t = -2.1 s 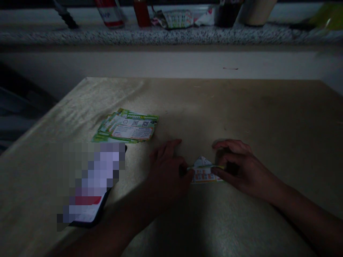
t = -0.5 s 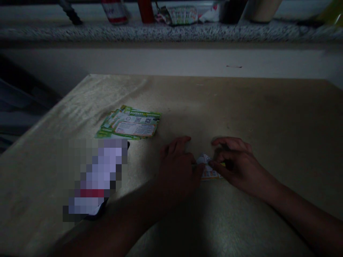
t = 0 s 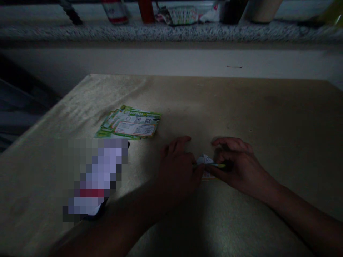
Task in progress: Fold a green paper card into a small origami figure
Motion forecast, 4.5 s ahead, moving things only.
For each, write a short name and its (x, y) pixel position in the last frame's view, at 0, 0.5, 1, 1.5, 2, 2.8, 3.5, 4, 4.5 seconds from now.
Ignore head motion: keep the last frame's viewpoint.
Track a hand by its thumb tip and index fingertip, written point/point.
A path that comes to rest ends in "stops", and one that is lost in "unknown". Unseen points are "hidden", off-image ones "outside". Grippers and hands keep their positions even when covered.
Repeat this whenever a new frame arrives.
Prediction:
folded green and white paper card: (207, 166) (207, 168) (208, 168) (206, 169) (205, 165) (203, 165) (209, 161) (210, 162) (213, 169)
left hand: (202, 166)/(195, 168) (202, 166)/(195, 168) (202, 170)/(192, 170) (184, 170)/(182, 171) (193, 172)/(196, 156) (209, 165)/(205, 159) (193, 152)/(200, 154) (208, 164)/(205, 158) (211, 165)/(209, 164)
right hand: (209, 167)/(219, 169) (221, 167)/(227, 168) (223, 167)/(229, 169) (223, 166)/(228, 165) (216, 167)/(212, 159) (218, 166)/(220, 170) (221, 171)/(223, 174) (224, 164)/(225, 164) (214, 171)/(218, 168)

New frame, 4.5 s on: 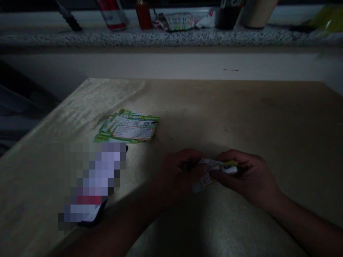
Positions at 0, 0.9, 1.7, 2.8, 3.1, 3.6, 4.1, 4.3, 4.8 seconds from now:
folded green and white paper card: (211, 172) (215, 166) (217, 161) (221, 159) (221, 160) (221, 161) (219, 164) (219, 167) (219, 170)
left hand: (209, 168)/(207, 167) (211, 173)/(207, 164) (208, 174)/(196, 160) (202, 163)/(200, 159) (207, 167)/(202, 163) (206, 166)/(201, 168) (204, 173)/(198, 180) (204, 175)/(194, 185) (208, 184)/(194, 197)
right hand: (212, 174)/(216, 171) (216, 170)/(221, 164) (217, 165)/(224, 158) (219, 164)/(226, 156) (219, 165)/(228, 158) (219, 165)/(228, 158) (217, 170)/(226, 159) (216, 174)/(224, 160) (217, 178)/(223, 164)

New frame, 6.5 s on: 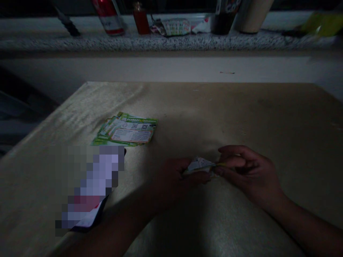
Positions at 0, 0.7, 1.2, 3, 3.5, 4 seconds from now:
folded green and white paper card: (201, 166) (200, 171) (202, 171) (204, 179) (205, 180) (207, 175)
left hand: (208, 174)/(206, 176) (205, 172)/(206, 180) (205, 172)/(208, 177) (211, 182)/(212, 188) (212, 183)/(213, 188) (207, 172)/(213, 173)
right hand: (215, 169)/(220, 155) (218, 170)/(213, 166) (218, 171)/(218, 167) (215, 179)/(227, 192) (216, 177)/(226, 197) (222, 170)/(226, 191)

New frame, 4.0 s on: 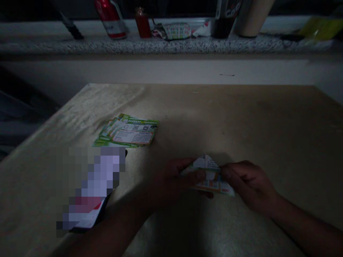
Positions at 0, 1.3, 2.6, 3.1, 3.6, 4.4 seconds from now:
folded green and white paper card: (208, 176) (224, 204) (212, 165) (214, 169) (213, 163) (211, 158)
left hand: (208, 174)/(214, 174) (212, 181)/(204, 177) (194, 176)/(191, 162) (195, 178)/(200, 170) (198, 175)/(201, 175) (194, 166)/(193, 174)
right hand: (223, 171)/(227, 192) (227, 184)/(215, 181) (232, 179)/(231, 168) (233, 180)/(232, 175) (231, 177)/(232, 177) (227, 166)/(235, 172)

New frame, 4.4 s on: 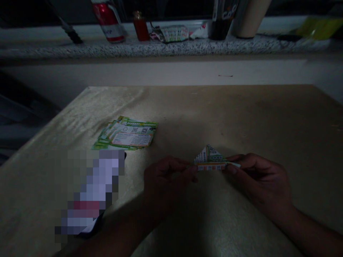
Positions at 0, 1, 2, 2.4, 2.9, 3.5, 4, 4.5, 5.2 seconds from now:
folded green and white paper card: (210, 160) (208, 159) (201, 163) (206, 166) (209, 168) (204, 164) (208, 168) (210, 170) (207, 164)
left hand: (193, 168)/(191, 176) (194, 165)/(185, 173) (206, 172)/(190, 155) (207, 174)/(193, 159) (209, 175)/(194, 159) (206, 171)/(184, 155) (209, 175)/(189, 162) (206, 177)/(192, 158) (194, 170)/(184, 153)
right hand: (226, 168)/(234, 173) (226, 166)/(236, 175) (217, 169)/(229, 178) (210, 176)/(218, 169) (211, 176)/(221, 170) (215, 174)/(215, 158) (211, 178)/(214, 151) (212, 179)/(214, 154) (218, 171)/(213, 156)

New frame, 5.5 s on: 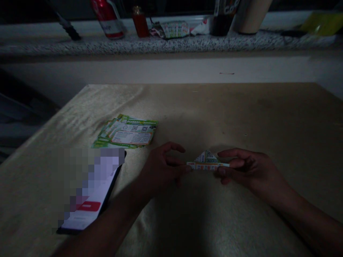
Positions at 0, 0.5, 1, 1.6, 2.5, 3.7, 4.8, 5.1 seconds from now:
folded green and white paper card: (207, 162) (207, 170) (212, 171) (210, 172) (211, 168) (210, 168) (213, 160) (220, 158)
left hand: (194, 169)/(184, 154) (206, 175)/(204, 174) (207, 177)/(205, 172) (207, 175)/(202, 172) (202, 171)/(204, 169) (208, 172)/(202, 175) (213, 180)/(207, 174) (209, 174)/(201, 160)
right hand: (217, 171)/(217, 160) (217, 176)/(216, 173) (211, 178)/(215, 182) (215, 174)/(219, 168) (217, 175)/(226, 174) (217, 172)/(231, 177) (219, 166)/(241, 171) (220, 165)/(239, 161)

